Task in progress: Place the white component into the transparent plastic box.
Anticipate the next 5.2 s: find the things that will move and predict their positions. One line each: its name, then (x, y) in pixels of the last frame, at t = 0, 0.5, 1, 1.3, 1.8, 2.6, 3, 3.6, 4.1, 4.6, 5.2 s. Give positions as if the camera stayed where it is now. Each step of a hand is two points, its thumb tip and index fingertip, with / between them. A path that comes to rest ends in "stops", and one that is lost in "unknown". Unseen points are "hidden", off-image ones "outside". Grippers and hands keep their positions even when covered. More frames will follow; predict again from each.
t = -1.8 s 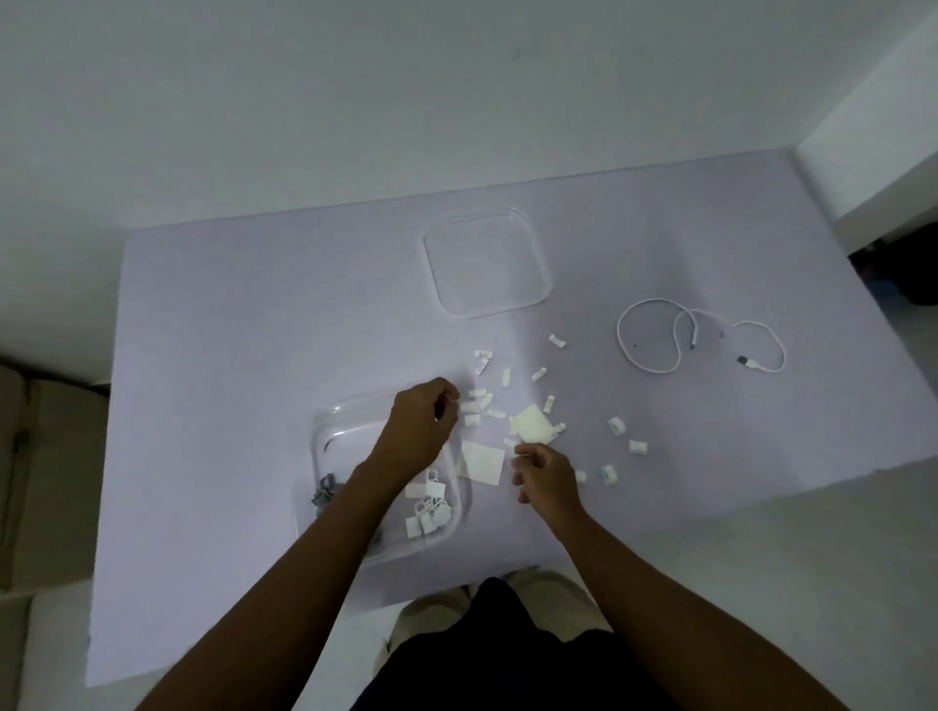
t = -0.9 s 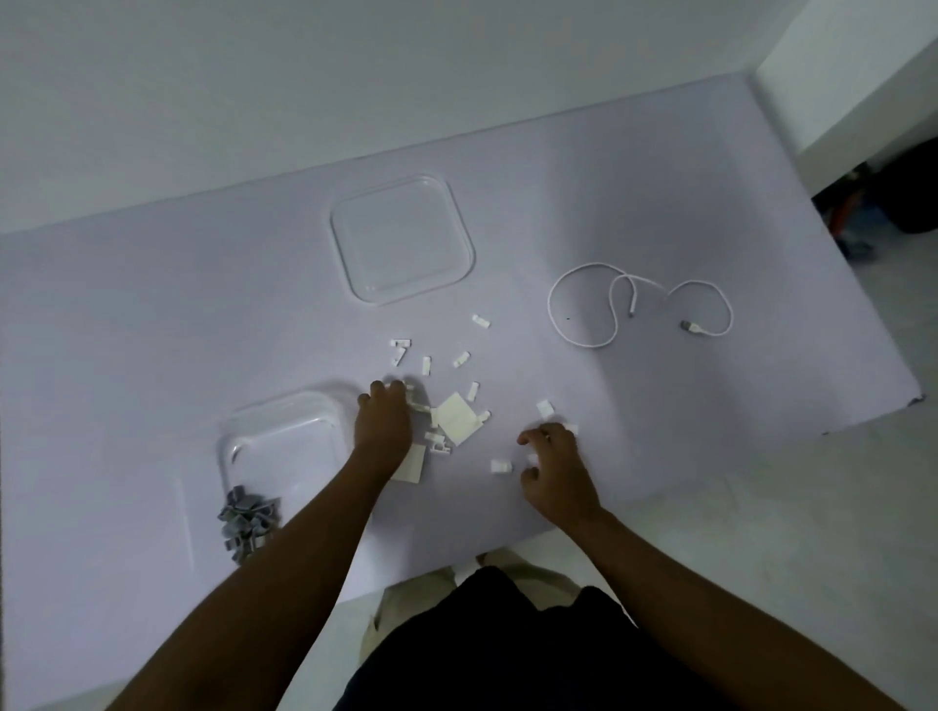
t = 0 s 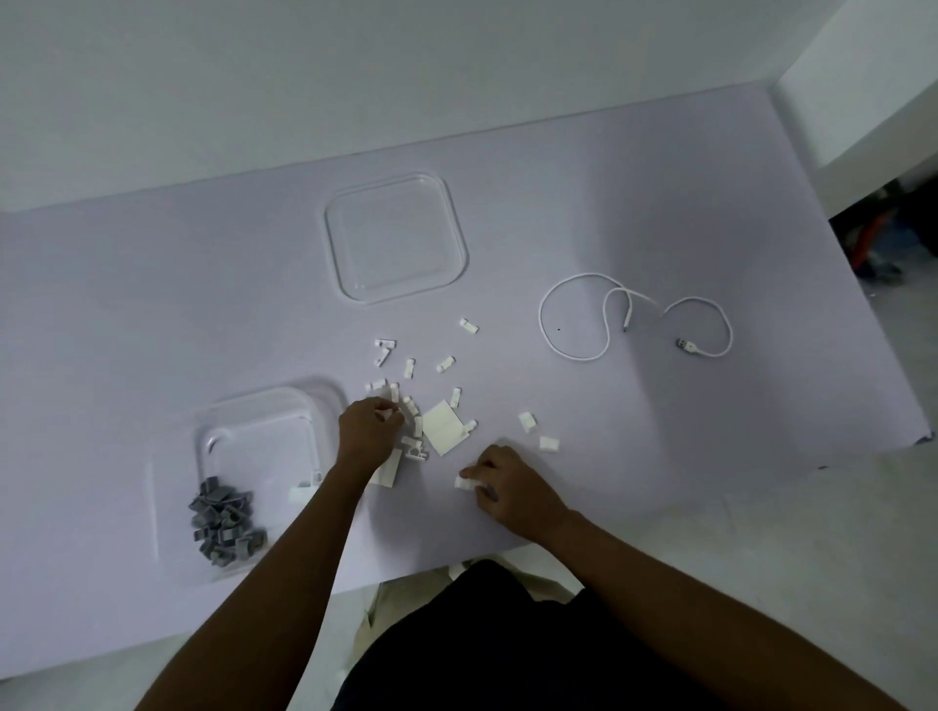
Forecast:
white square cable clip: (550, 444) (550, 444) (550, 444) (550, 444) (550, 444) (550, 444) (550, 444) (550, 444) (592, 427) (529, 365) (529, 365)
white square cable clip: (466, 482) (458, 484) (489, 465) (489, 464) (503, 456) (531, 441) (548, 443) (572, 447) (591, 450) hidden hidden
white square cable clip: (387, 415) (411, 434) hidden hidden hidden hidden hidden hidden hidden hidden hidden
white square cable clip: (416, 454) (416, 454) (416, 454) (416, 454) (410, 453) (461, 435) (488, 444) (495, 430) (496, 434) hidden hidden
left hand: (397, 416)/(397, 415) (392, 450)/(404, 432) (405, 431)/(398, 430) (411, 449)/(389, 469) (415, 451)/(411, 473) (461, 434)/(461, 460) (497, 453)/(489, 466) (497, 428)/(492, 454) (484, 430)/(474, 436) (520, 433)/(489, 435) (491, 378)/(475, 403)
right hand: (478, 489)/(464, 470) (464, 496)/(451, 476) (492, 475)/(484, 457) (493, 477)/(485, 459) (495, 463)/(490, 447) (517, 419)/(508, 431) (502, 438)/(502, 436) (536, 464)/(545, 443) (582, 428)/(589, 431) (563, 395)/(570, 414) (534, 411)/(543, 415)

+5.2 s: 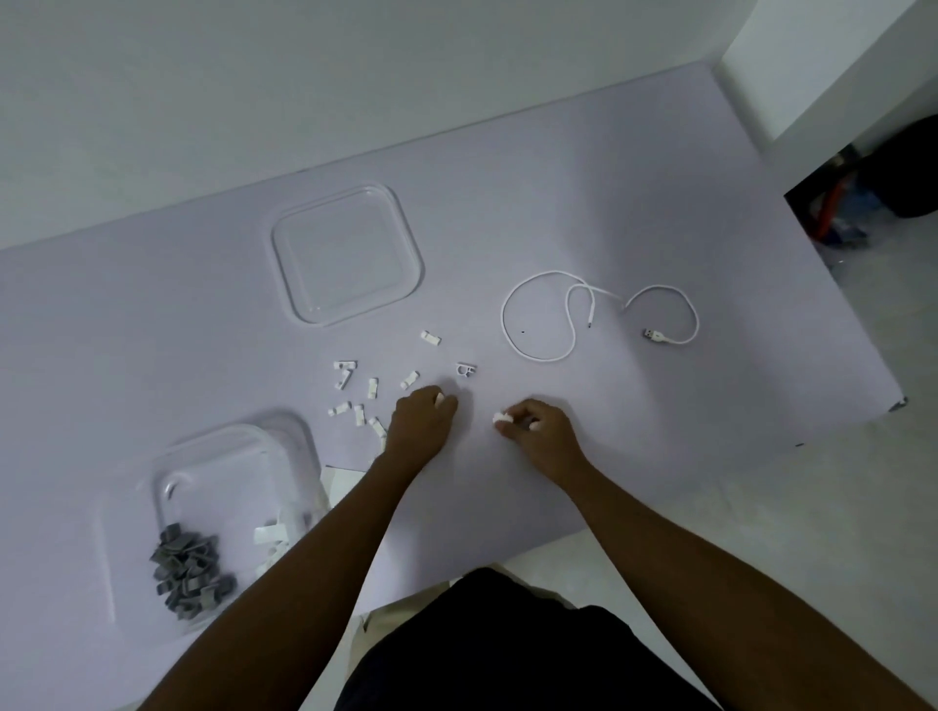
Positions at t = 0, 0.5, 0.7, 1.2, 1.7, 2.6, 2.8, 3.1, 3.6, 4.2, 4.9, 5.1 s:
cream square adhesive pad: (408, 443) (408, 443) (408, 443) (408, 443) (408, 443) (408, 443) (408, 443) (408, 443) (408, 443) (408, 443) (408, 443) (395, 429)
white square cable clip: (501, 419) (536, 402) (546, 401) (572, 410) (467, 417) (266, 520) hidden hidden hidden hidden hidden hidden
white square cable clip: (466, 369) (497, 358) (514, 358) (443, 381) (337, 416) hidden hidden hidden hidden hidden hidden hidden
white square cable clip: hidden (555, 420) (561, 418) (582, 427) (486, 428) (284, 524) (275, 537) hidden hidden hidden hidden hidden
left hand: (454, 391)/(439, 418) (473, 374)/(473, 348) (487, 377)/(478, 349) (523, 359)/(509, 344) (341, 403)/(343, 428) (210, 533)/(263, 555) (173, 533)/(239, 558) (151, 569)/(156, 580) (177, 588)/(188, 584) (280, 489)/(280, 484) (390, 463)/(387, 449) (387, 454)/(383, 444)
right hand: (502, 420)/(511, 423) (541, 400)/(524, 394) (546, 398)/(533, 394) (568, 393)/(566, 403) (470, 398)/(461, 405) (254, 501)/(243, 515) (244, 524)/(239, 535) (206, 549)/(217, 551) (250, 581)/(247, 564) (404, 466)/(397, 449) (436, 449)/(435, 443) (435, 432)/(435, 428)

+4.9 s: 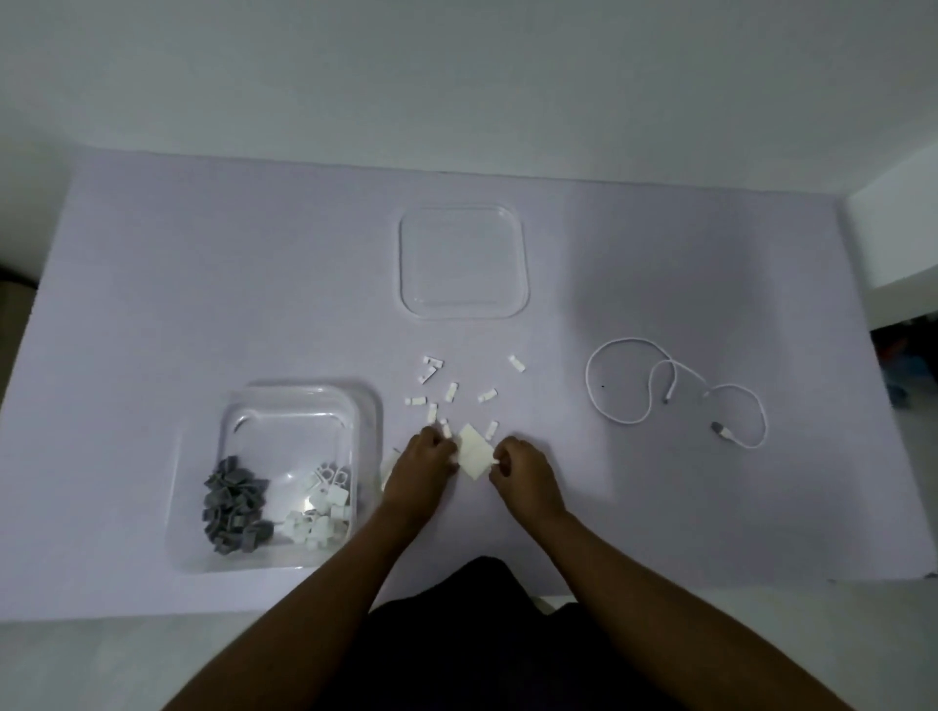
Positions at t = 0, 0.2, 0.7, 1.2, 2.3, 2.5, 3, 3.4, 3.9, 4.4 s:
cream square adhesive pad: (473, 452) (468, 438) (460, 407) (481, 424) stops
small narrow white clip: (487, 396) (487, 396) (487, 396) (487, 396) (487, 396) (487, 396) (487, 396) (486, 397) (513, 389) hidden
small narrow white clip: (491, 430) (491, 430) (491, 430) (485, 412) (501, 403) (504, 401) hidden hidden hidden hidden
small narrow white clip: (495, 460) (503, 445) (517, 414) hidden hidden hidden hidden hidden hidden hidden
left hand: (450, 468)/(449, 453) (449, 458)/(446, 448) (461, 443)/(457, 450) (428, 414)/(420, 429) (446, 425)/(415, 426) (443, 423)/(423, 430) (440, 418)/(419, 414) (434, 414)/(428, 427) (417, 426)/(424, 414) (424, 399)/(415, 396)
right hand: (496, 469)/(497, 463) (502, 453)/(504, 449) (523, 413)/(521, 410) (484, 423)/(480, 406) (491, 415)/(496, 416) (500, 392)/(500, 396) (500, 380)/(500, 394) (480, 403)/(477, 392) (518, 375)/(514, 381) (511, 363)/(518, 357)

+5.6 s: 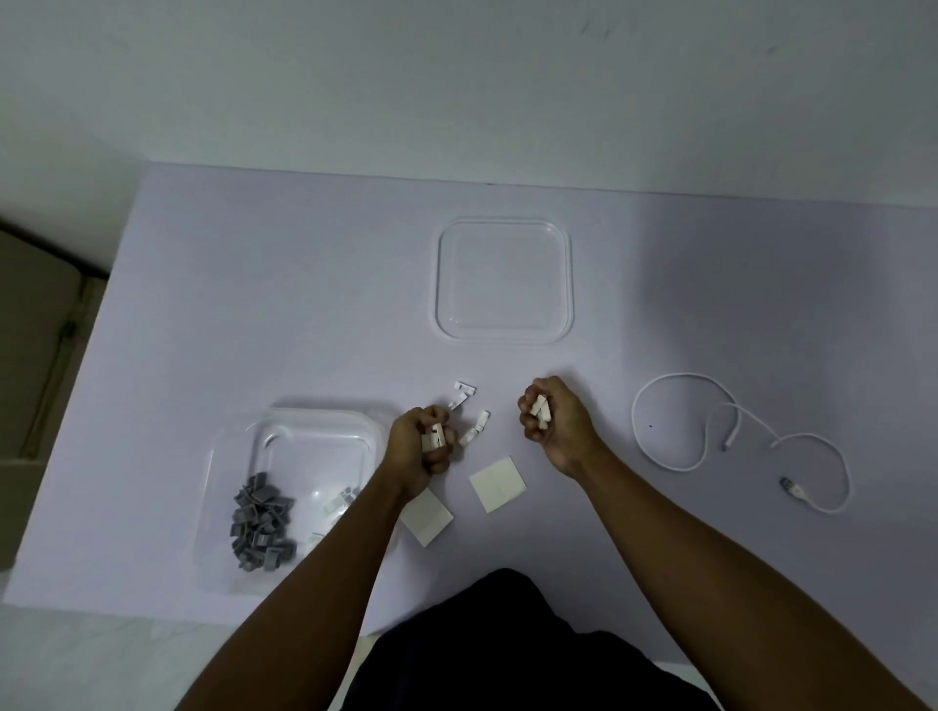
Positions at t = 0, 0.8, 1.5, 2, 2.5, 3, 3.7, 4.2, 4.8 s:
small narrow white clip: (482, 421) (490, 419) (549, 441) hidden hidden hidden hidden hidden hidden
small narrow white clip: (465, 387) (465, 387) (465, 387) (465, 387) (467, 387) (562, 404) hidden hidden hidden
left hand: (435, 427)/(442, 425) (461, 409)/(448, 400) (449, 425)/(443, 455) (441, 423)/(439, 434) (470, 431)/(452, 427) (475, 436)/(462, 423) (277, 457)/(272, 463) (276, 451)/(281, 441) (225, 424)/(223, 411)
right hand: (532, 386)/(533, 404) (493, 425)/(492, 420) (528, 418)/(536, 439) (517, 393)/(508, 401) (467, 390)/(477, 388) (558, 407)/(552, 407) (400, 396)/(397, 423) (323, 438)/(310, 469) (335, 450)/(313, 466)

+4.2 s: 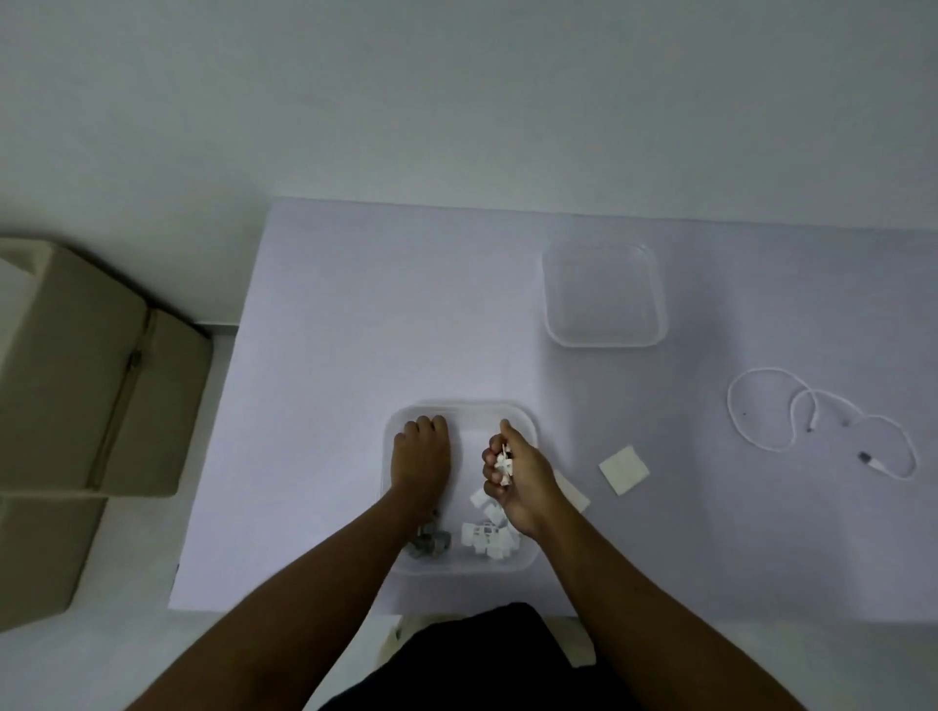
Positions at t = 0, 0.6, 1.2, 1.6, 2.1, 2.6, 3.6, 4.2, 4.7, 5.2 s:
cream square adhesive pad: (624, 469) (624, 469) (624, 469) (624, 469) (624, 469) (629, 475) (647, 476) (631, 472) (497, 451) (500, 445)
white square adhesive pad: (573, 494) (573, 494) (573, 494) (573, 494) (573, 494) (577, 507) (588, 472) (576, 399) (454, 433) (472, 452)
left hand: (430, 447)/(429, 439) (406, 417)/(401, 406) (382, 417)/(398, 442) (384, 415)/(396, 443) (514, 394)/(512, 397) (581, 524)/(597, 456) (587, 490)/(582, 438) (577, 410)/(566, 425) (454, 446)/(456, 458) (472, 467)/(461, 454)
right hand: (499, 425)/(497, 451) (491, 442)/(479, 454) (454, 416)/(434, 441) (456, 411)/(435, 434) (587, 435)/(573, 433) (653, 498)/(646, 482) (659, 488)/(665, 489) (646, 482)/(643, 491) (513, 453)/(521, 467) (522, 460)/(516, 464)

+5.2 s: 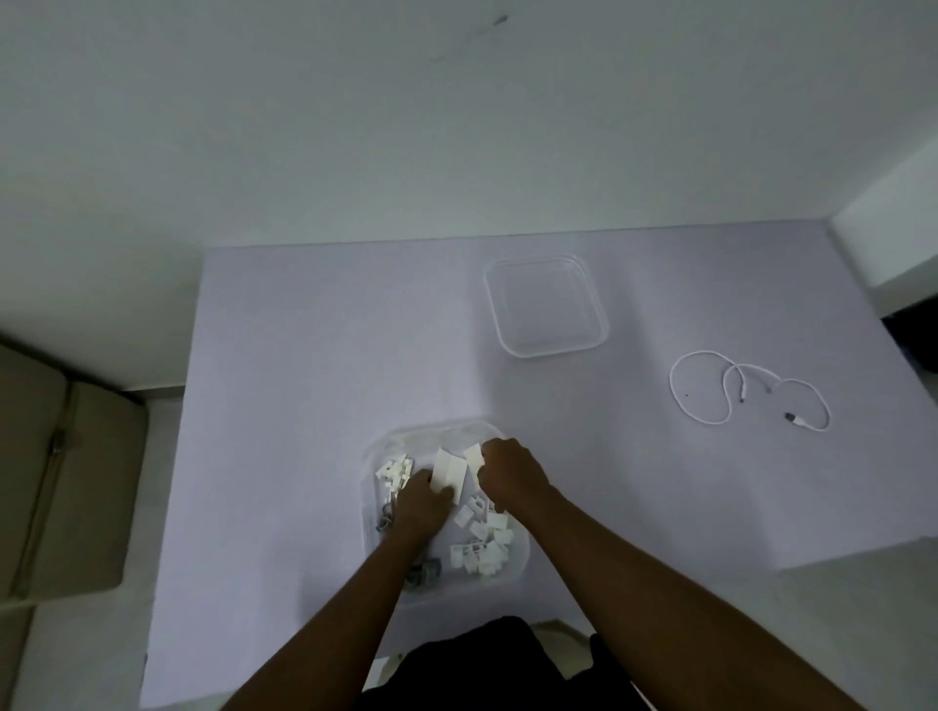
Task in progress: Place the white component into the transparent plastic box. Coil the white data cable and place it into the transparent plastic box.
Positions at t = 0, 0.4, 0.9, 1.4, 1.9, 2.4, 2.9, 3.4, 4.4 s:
white data cable: (737, 383) (737, 383) (737, 383) (737, 383) (737, 383) (695, 331) (794, 371) outside outside
left hand: (451, 489)/(438, 478) (450, 473)/(436, 463) (605, 419)/(601, 404) (700, 418)/(696, 396) (706, 408)/(705, 412) (641, 327)/(640, 328) (828, 243)/(839, 261) (858, 144)/(840, 189) unknown
right hand: (498, 472)/(493, 477) (511, 445)/(506, 442) (655, 434)/(650, 434) (752, 426)/(747, 429) (748, 429)/(738, 401) (824, 368)/(829, 403) (905, 274)/outside unknown

